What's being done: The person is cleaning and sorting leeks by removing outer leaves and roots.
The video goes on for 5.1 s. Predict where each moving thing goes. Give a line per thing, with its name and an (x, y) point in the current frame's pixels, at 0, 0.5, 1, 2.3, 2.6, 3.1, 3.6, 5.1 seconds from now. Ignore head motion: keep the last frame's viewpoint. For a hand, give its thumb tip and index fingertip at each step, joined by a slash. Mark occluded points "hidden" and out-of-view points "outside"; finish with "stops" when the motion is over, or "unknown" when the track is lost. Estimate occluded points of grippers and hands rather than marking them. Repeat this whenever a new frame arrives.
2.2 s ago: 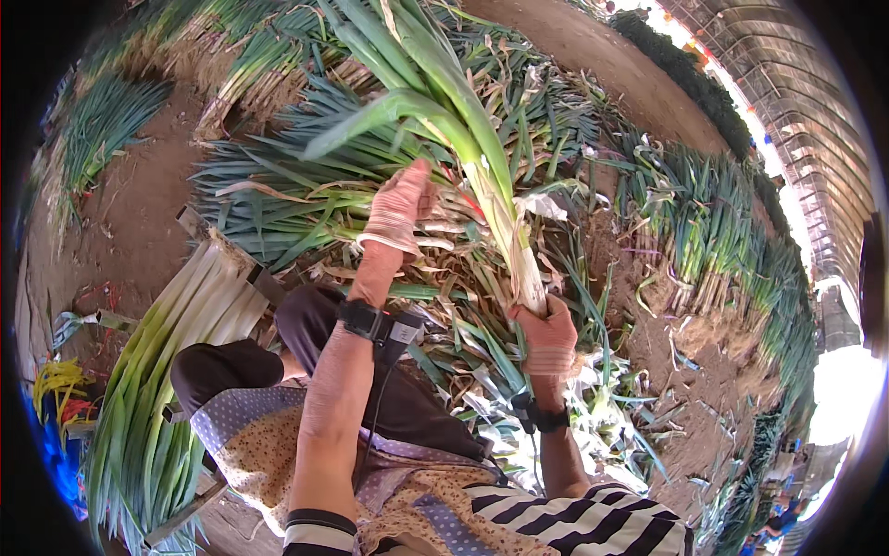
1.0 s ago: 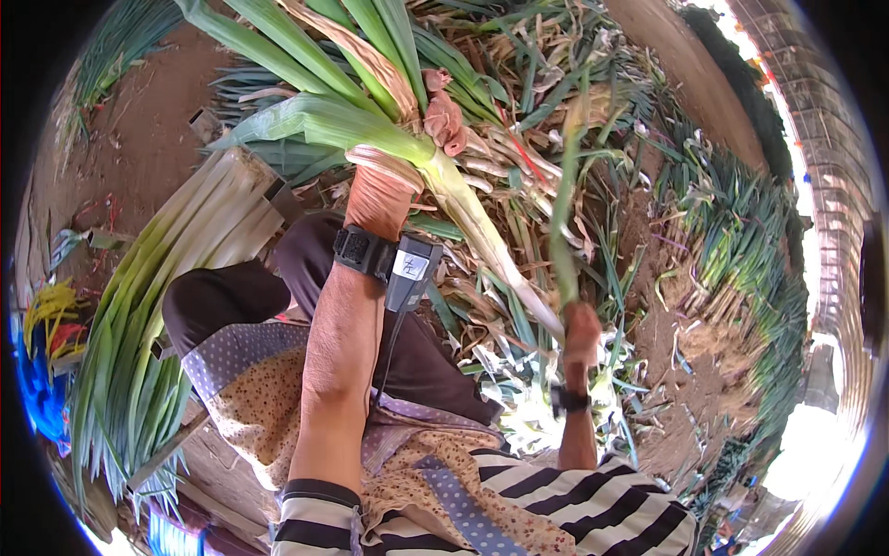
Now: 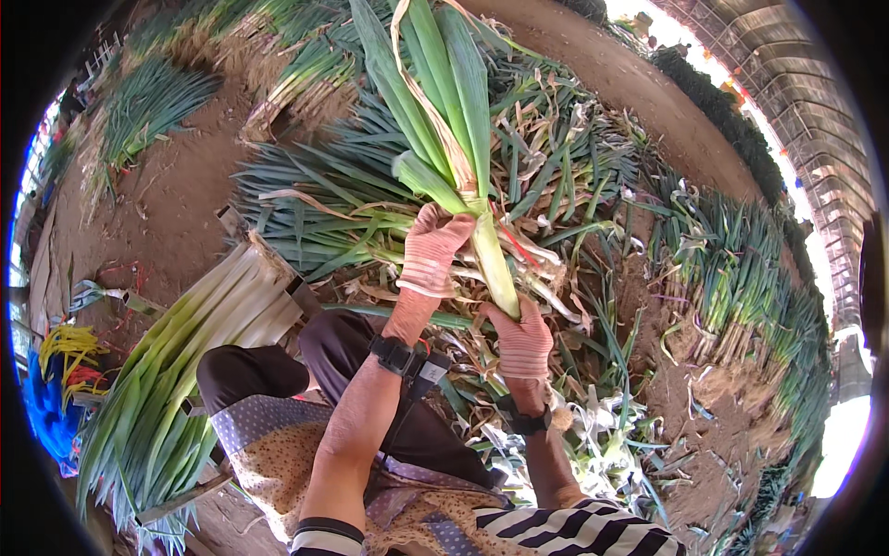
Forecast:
large leek with white stalk: (481, 220) (469, 239) (434, 241) (477, 236) (485, 235) (504, 232) (468, 277) (401, 255)
broad green leek leaf: (421, 178) (409, 220) (387, 289) hidden hidden hidden hidden hidden
left hand: (466, 214)/(463, 207) (478, 244)/(472, 230) (492, 290)/(502, 293) (457, 199)/(463, 222) (448, 222)/(455, 226) (431, 189)/(442, 208) (442, 198)/(459, 196) (347, 183)/(398, 195)
right hand: (488, 309)/(508, 297) (472, 314)/(494, 314) (457, 300)/(460, 303) (487, 328)/(501, 320) (492, 324)/(496, 318) (507, 321)/(513, 315) (493, 297)/(503, 272) (612, 405)/(605, 413)

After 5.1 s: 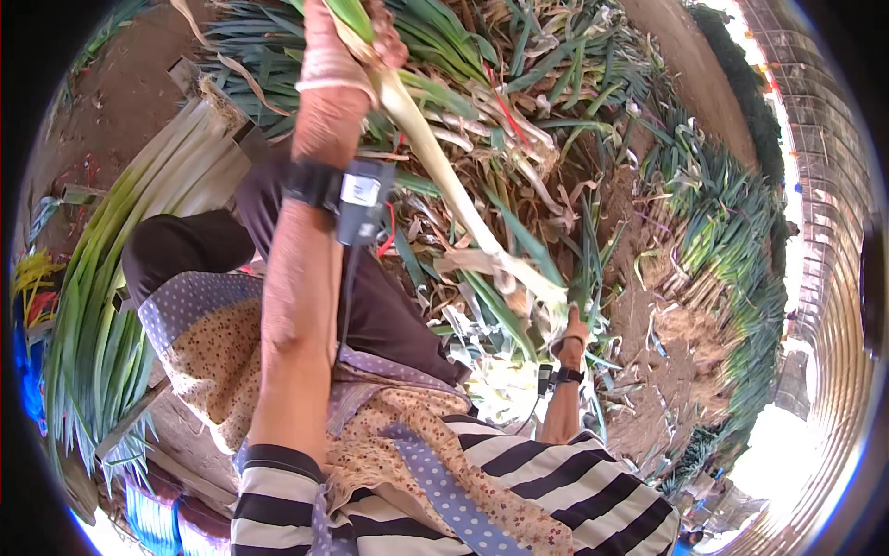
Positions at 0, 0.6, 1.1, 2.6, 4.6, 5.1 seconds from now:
large leek with white stalk: (389, 86) (382, 74) (412, 94) (472, 36) (476, 106) (392, 85)
left hand: outside/(399, 15) outside (409, 17)/(405, 31) outside/(480, 18) outside/(497, 14) outside
right hand: (586, 315)/(577, 321) (480, 227)/(472, 239) (503, 287)/(503, 286) (503, 311)/(523, 289) (528, 393)/(533, 381) (527, 288)/(558, 253)

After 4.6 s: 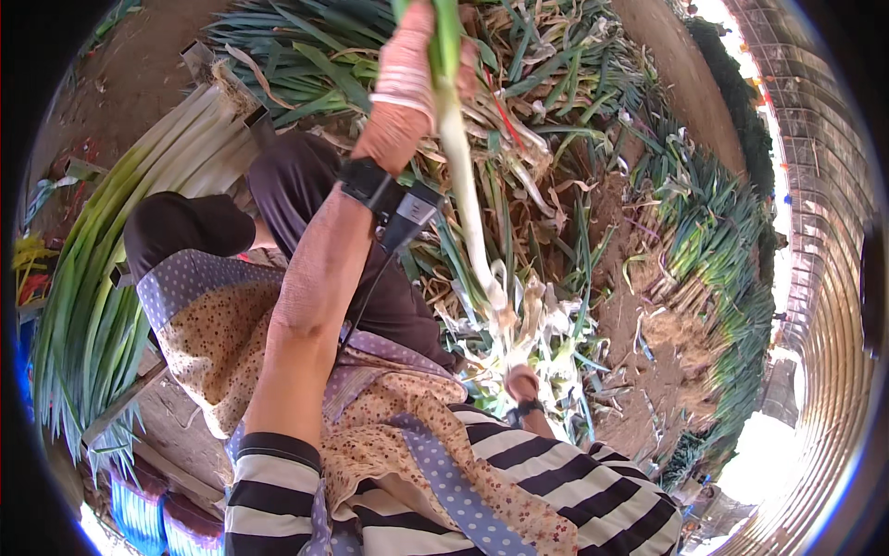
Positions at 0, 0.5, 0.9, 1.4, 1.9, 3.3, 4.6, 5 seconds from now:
large leek with white stalk: (449, 104) (372, 87) (374, 88) (351, 95) (357, 103) (366, 74) (438, 61) (427, 81)
left hand: outside/(468, 20) outside/(353, 7) outside outside outside (295, 11)/outside (433, 35)/(491, 40) (395, 32)/(463, 48)
right hand: (510, 384)/(514, 373) (502, 277)/(530, 242) (449, 253)/(465, 235) (476, 322)/(489, 315) (444, 279)/(448, 265) (507, 290)/(503, 285) (467, 46)/(480, 33) (479, 103)/(489, 97)

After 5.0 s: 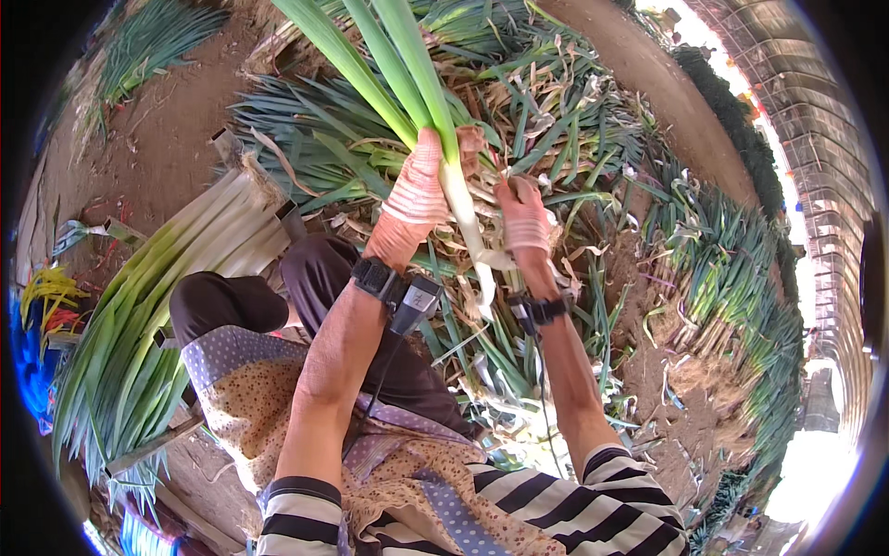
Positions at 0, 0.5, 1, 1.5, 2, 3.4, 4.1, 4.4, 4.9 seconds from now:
large leek with white stalk: (451, 178) (417, 179) (391, 185) (387, 189) (380, 196) (376, 174) (389, 177) (386, 180) (407, 171)
left hand: (421, 136)/(481, 143) (361, 111)/(422, 113) (310, 95)/(348, 86) (284, 107)/(346, 98) (304, 120)/(350, 121) (300, 121)/(377, 136) (323, 119)/(395, 147) (312, 120)/(390, 138) (353, 115)/(421, 156)
right hand: (500, 189)/(510, 182) (474, 294)/(479, 293) (519, 398)/(527, 399) (504, 333)/(523, 308) (491, 369)/(507, 342) (476, 246)/(460, 254) (446, 245)/(437, 255) (467, 254)/(460, 245) (425, 250)/(425, 247)

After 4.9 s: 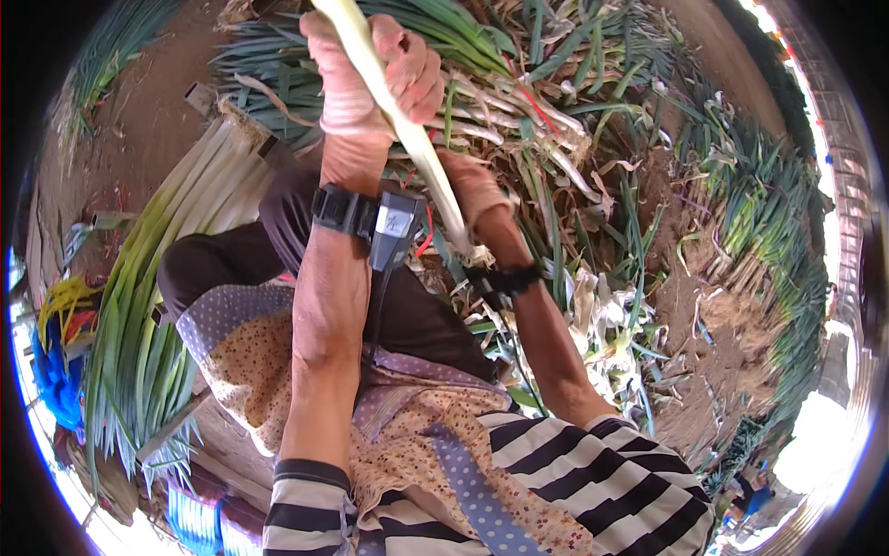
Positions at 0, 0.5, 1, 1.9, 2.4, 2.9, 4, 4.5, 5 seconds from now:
large leek with white stalk: (372, 72) (359, 72) (347, 78) (356, 117) (345, 127) (353, 109) (112, 179) (140, 299) (172, 324)
left hand: (290, 24)/(387, 51) (274, 26)/(371, 33) (251, 33)/(342, 31) (236, 33)/(316, 50) (221, 43)/(305, 51) (238, 35)/(316, 25) unknown
right hand: (426, 165)/(427, 162) (454, 214)/(464, 189) (490, 210)/(499, 213) (476, 266)/(486, 234) (479, 252)/(475, 247) (502, 258)/(530, 219) (408, 166)/(413, 173) (260, 150)/(253, 136) (268, 163)/(266, 156)

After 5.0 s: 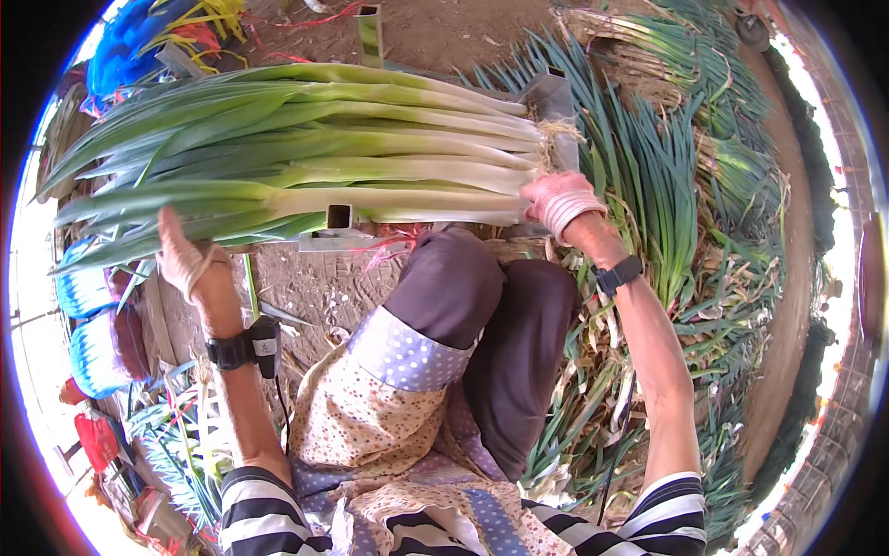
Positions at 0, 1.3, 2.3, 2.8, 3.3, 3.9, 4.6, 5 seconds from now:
large leek with white stalk: (320, 200) (348, 205) (350, 207) (328, 216) (348, 204) (367, 197) (353, 197) (344, 205)
left hand: (164, 205)/(165, 212) (319, 197)/(321, 179) (279, 266)/(264, 256) (183, 177)/(158, 176) (202, 185)/(183, 173) (337, 187)/(330, 159) (328, 201)/(329, 171) (235, 162)/(211, 135)
right hand: (535, 209)/(538, 201) (526, 219)/(535, 208) (534, 214)/(539, 208) (538, 219)/(539, 215) (519, 208)/(522, 207) (495, 193)/(508, 182) (495, 209)/(500, 197) (500, 215)/(509, 208)

